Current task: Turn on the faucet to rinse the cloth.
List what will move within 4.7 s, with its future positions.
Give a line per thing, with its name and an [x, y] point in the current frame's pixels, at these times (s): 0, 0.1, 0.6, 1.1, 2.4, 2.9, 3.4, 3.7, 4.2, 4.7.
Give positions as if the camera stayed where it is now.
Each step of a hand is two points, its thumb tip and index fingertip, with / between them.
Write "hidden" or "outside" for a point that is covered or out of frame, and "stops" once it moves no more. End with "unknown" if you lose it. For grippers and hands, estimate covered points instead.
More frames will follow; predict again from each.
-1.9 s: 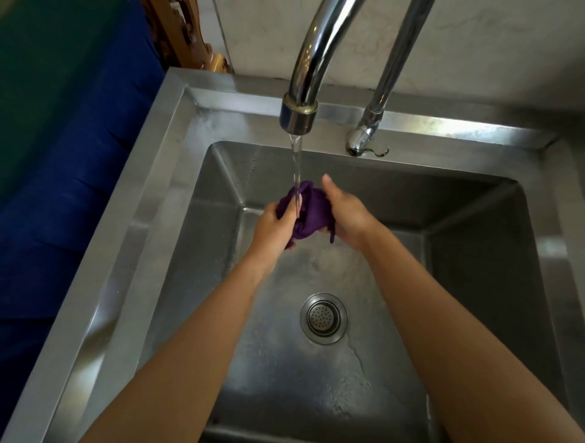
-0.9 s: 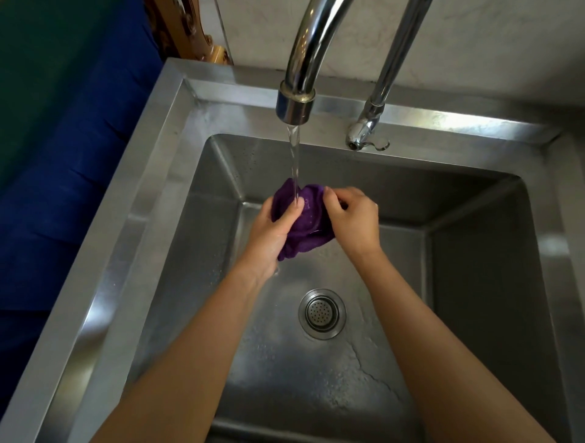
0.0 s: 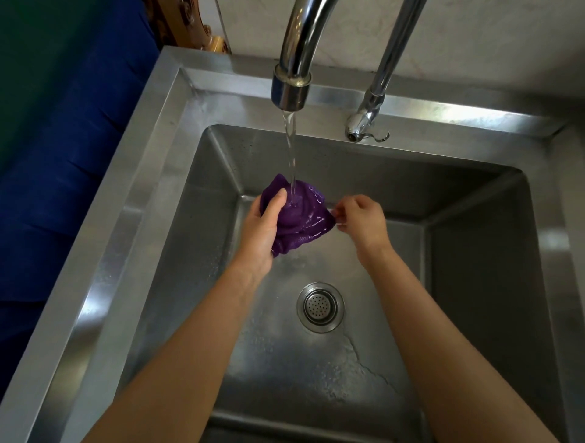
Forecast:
purple cloth: [300, 215] [300, 213] [310, 225] [303, 234] [314, 201] [303, 220] [294, 221] [290, 236] [293, 227] [293, 226]
left hand: [289, 190]/[287, 186] [289, 191]/[289, 188] [291, 187]/[310, 208] [296, 169]/[312, 186] [287, 177]/[303, 196] [292, 202]/[303, 208] [282, 204]/[284, 193] [291, 198]/[308, 212] [289, 201]/[302, 211] [286, 215]/[298, 227]
right hand: [343, 199]/[334, 205] [327, 189]/[315, 194] [316, 179]/[309, 198] [304, 170]/[301, 179] [268, 199]/[284, 206] [321, 192]/[316, 211] [301, 214]/[301, 215] [282, 206]/[295, 208] [286, 211]/[294, 214] [294, 215]/[297, 223]

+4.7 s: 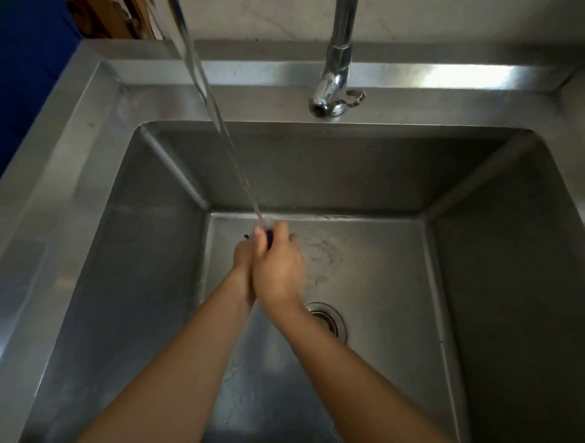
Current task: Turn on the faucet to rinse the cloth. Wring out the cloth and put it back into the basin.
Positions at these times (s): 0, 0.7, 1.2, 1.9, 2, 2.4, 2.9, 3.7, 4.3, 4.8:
purple cloth: [269, 238] [272, 237] [279, 250] [288, 241] [286, 239] [281, 240] [295, 259] [311, 259] [313, 267] [330, 250]
chrome faucet lever: [355, 98] [355, 98] [355, 98] [347, 108] [345, 111] [351, 115] stops
left hand: [261, 227]/[276, 240] [254, 220]/[268, 222] [262, 201]/[281, 223] [272, 201]/[288, 218] [267, 202]/[285, 216] [264, 202]/[276, 215] [270, 214]/[295, 228] [291, 236]/[296, 241] [290, 229]/[314, 252] [321, 210]/[320, 236]
right hand: [266, 224]/[272, 234] [282, 221]/[285, 201] [280, 194]/[280, 214] [367, 89]/[339, 118] [365, 99]/[337, 120] [367, 112]/[338, 132] [286, 228]/[290, 218] [324, 213]/[323, 221] [313, 217]/[319, 245] [328, 202]/[325, 223]

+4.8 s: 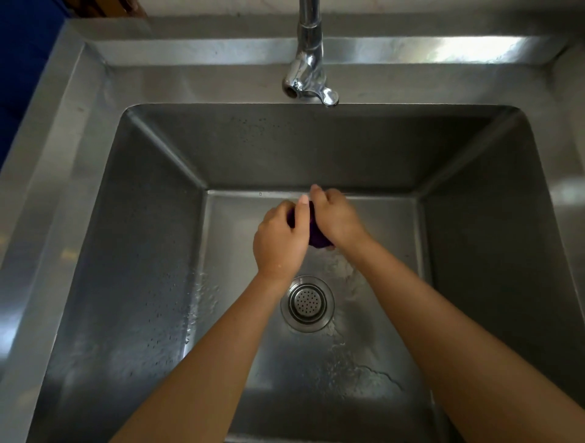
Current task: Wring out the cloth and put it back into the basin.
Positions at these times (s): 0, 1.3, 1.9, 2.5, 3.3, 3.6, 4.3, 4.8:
purple cloth: [314, 228] [296, 222] [295, 217] [282, 219] [297, 218] [295, 217] [338, 235] [435, 213]
left hand: [302, 191]/[304, 215] [273, 185]/[286, 223] [285, 184]/[283, 201] [262, 188]/[286, 213] [272, 178]/[280, 217] [270, 180]/[277, 218] [359, 192]/[355, 220] [457, 181]/[450, 168]
right hand: [312, 182]/[311, 202] [311, 187]/[301, 217] [298, 172]/[295, 192] [274, 188]/[289, 198] [300, 191]/[301, 214] [300, 190]/[297, 212] [348, 172]/[350, 204] [513, 122]/[456, 174]

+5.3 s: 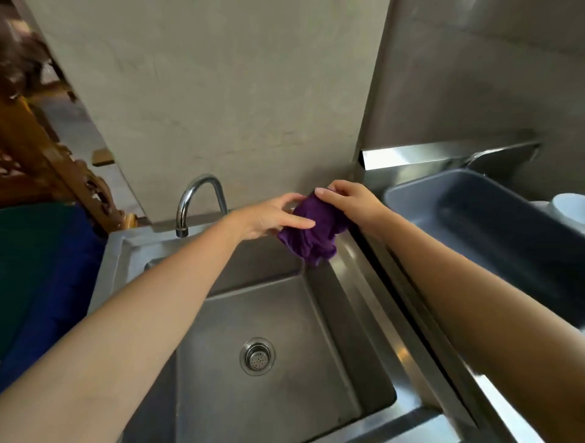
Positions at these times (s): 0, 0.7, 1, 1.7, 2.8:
purple cloth: [314, 230] [440, 182] [494, 187] [543, 204] [441, 245]
left hand: [312, 224]/[314, 204] [418, 153]/[426, 143] [470, 141]/[470, 137] [548, 146]/[521, 139] [430, 233]/[424, 229]
right hand: [313, 191]/[328, 204] [466, 184]/[464, 180] [521, 152]/[514, 158] outside [455, 233]/[465, 220]

